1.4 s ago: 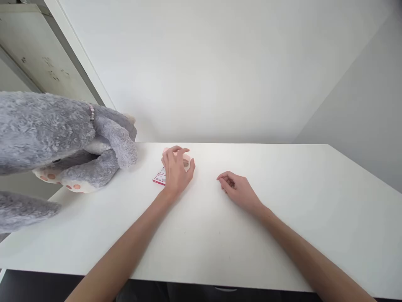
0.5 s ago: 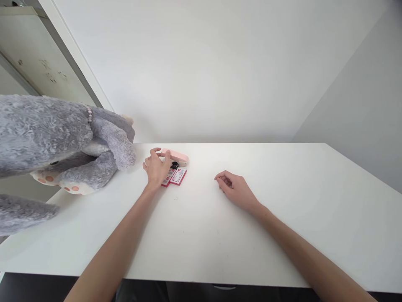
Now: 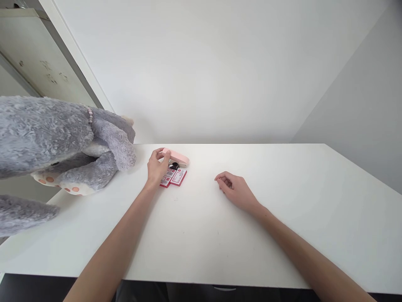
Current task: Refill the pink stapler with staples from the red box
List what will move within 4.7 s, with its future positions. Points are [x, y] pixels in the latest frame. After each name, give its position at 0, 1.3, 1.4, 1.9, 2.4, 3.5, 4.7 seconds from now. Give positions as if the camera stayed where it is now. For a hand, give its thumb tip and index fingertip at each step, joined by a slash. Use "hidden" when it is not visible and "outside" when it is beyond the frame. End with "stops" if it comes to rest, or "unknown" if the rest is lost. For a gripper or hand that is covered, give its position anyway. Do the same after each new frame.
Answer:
pink stapler: [176, 158] [214, 167] [215, 168] [219, 171] [222, 175] [223, 176] [230, 181]
left hand: [170, 151]/[166, 149] [209, 167]/[204, 159] [210, 168]/[204, 158] [212, 172]/[204, 162] [217, 177]/[209, 167] [222, 183]/[212, 171] [225, 190]/[219, 179]
right hand: [219, 181]/[216, 184] [221, 174]/[219, 169] [222, 173]/[220, 168] [222, 173]/[221, 170] [219, 178]/[220, 172] [222, 174]/[223, 170] [241, 160]/[235, 161]

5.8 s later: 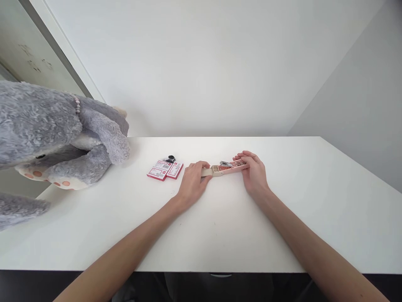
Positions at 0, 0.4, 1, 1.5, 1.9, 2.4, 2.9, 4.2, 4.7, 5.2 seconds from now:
left hand: [210, 175]/[210, 169] [209, 174]/[209, 167] [211, 174]/[211, 165] [207, 165]/[200, 152] [209, 167]/[201, 154] [201, 163]/[194, 153] [201, 163]/[193, 153] [191, 161]/[193, 155] [192, 168]/[197, 160] [200, 176]/[211, 169]
right hand: [241, 158]/[245, 154] [241, 162]/[242, 156] [239, 163]/[235, 157] [232, 171]/[226, 177] [230, 173]/[225, 179] [230, 174]/[225, 179] [230, 174]/[226, 179] [225, 179]/[221, 185] [211, 189]/[206, 190] [201, 197]/[202, 195]

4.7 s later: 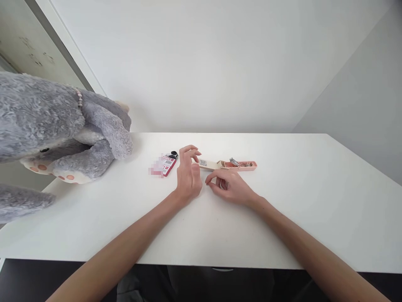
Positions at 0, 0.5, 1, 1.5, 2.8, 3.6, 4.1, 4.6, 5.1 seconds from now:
red and white staple box: hidden hidden [193, 176] [193, 176] [216, 164] [209, 163] [205, 162] [205, 162] [202, 160]
strip of metal staples: hidden hidden hidden hidden hidden hidden [214, 173] [213, 172] [218, 162]
left hand: [195, 164]/[200, 156] [203, 171]/[214, 165] [216, 188]/[222, 169] [222, 193]/[225, 171] [209, 155]/[212, 153] [197, 150]/[202, 160] [194, 149]/[198, 158] [197, 149]/[200, 159] [191, 147]/[195, 158]
right hand: [213, 185]/[208, 186] [204, 193]/[205, 190] [207, 191]/[206, 183] [207, 194]/[204, 181] [222, 164]/[221, 164] [219, 170]/[217, 164] [215, 178]/[209, 172] [212, 176]/[210, 173] [221, 163]/[217, 164]

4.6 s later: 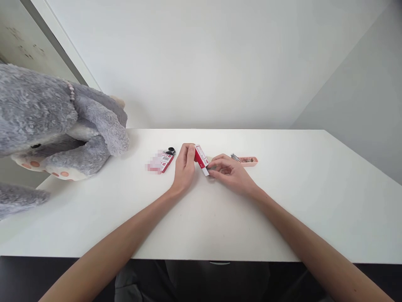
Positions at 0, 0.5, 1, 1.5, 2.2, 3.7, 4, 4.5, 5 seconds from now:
red and white staple box: [202, 159] [199, 156] [197, 151] [202, 154] [203, 155] hidden [177, 162] stops
strip of metal staples: [210, 169] [215, 158] [215, 160] [213, 163] [216, 163] [219, 158] [218, 160] [214, 159] [221, 155]
left hand: [193, 145]/[197, 155] [188, 143]/[192, 154] [183, 142]/[188, 143] [190, 146]/[193, 142] [196, 148]/[199, 145] [204, 156]/[204, 158] [216, 166]/[216, 162] [213, 157]/[211, 160] [207, 155]/[207, 152]
right hand: [209, 172]/[207, 169] [219, 159]/[214, 160] [220, 160]/[215, 161] [218, 163]/[212, 162] [222, 161]/[214, 161] [223, 158]/[220, 159] [221, 159]/[218, 162] [214, 165]/[215, 159] [222, 157]/[220, 156]

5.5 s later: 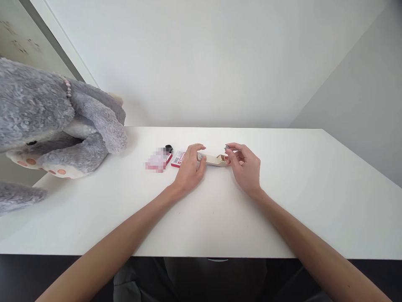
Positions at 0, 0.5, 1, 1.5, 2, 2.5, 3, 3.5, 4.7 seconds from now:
pink stapler: [219, 160] [219, 159] [215, 158] [213, 158] [213, 157] [213, 158] [213, 157] [217, 148] [226, 155]
left hand: [205, 158]/[206, 149] [199, 156]/[200, 151] [191, 153]/[192, 148] [191, 153]/[189, 148] [191, 152]/[189, 148] [191, 152]/[188, 147] [191, 152]/[193, 148] [189, 150]/[190, 145] [209, 153]/[209, 150]
right hand: [228, 150]/[225, 148] [234, 146]/[232, 144] [230, 150]/[225, 149] [228, 155]/[223, 154] [226, 155]/[222, 155] [222, 158]/[220, 156] [223, 155]/[225, 155] [237, 143]/[232, 140] [231, 147]/[228, 140]

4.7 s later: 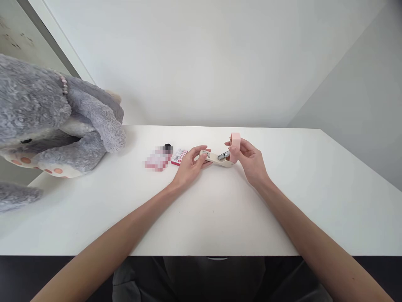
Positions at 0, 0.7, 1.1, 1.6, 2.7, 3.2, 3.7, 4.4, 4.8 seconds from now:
pink stapler: [227, 154] [220, 155] [217, 157] [224, 153] [225, 157] hidden hidden [225, 157] [225, 157]
red and white staple box: [179, 157] [179, 157] [179, 157] [179, 157] [206, 160] [212, 164] stops
left hand: [208, 152]/[209, 149] [208, 155]/[211, 150] [206, 161]/[208, 147] [202, 162]/[203, 147] [203, 163]/[209, 151] [211, 170]/[219, 154] [216, 170]/[217, 153] [199, 162]/[193, 148] [199, 162]/[192, 147]
right hand: [231, 146]/[228, 139] [221, 154]/[219, 146] [217, 158]/[215, 150] [221, 155]/[224, 139] [230, 147]/[225, 140] unknown

